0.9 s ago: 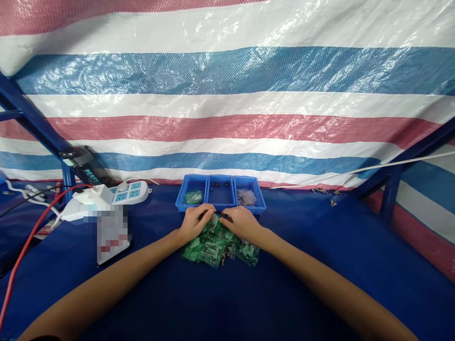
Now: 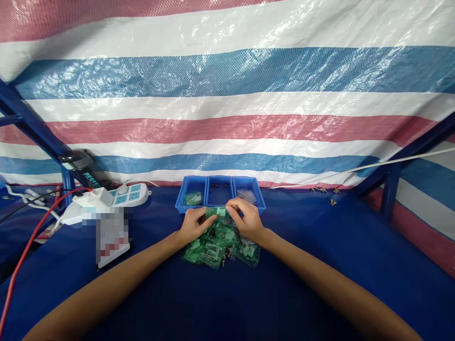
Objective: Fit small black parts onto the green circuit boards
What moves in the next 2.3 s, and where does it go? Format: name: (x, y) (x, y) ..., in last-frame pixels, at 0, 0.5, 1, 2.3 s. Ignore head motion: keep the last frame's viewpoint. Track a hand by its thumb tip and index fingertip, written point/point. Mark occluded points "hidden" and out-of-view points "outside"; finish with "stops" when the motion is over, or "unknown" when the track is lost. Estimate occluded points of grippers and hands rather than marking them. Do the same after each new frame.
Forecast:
right hand: (229, 206)/(227, 209) (221, 216)/(226, 218) (223, 216)/(226, 218) (222, 217)/(229, 222)

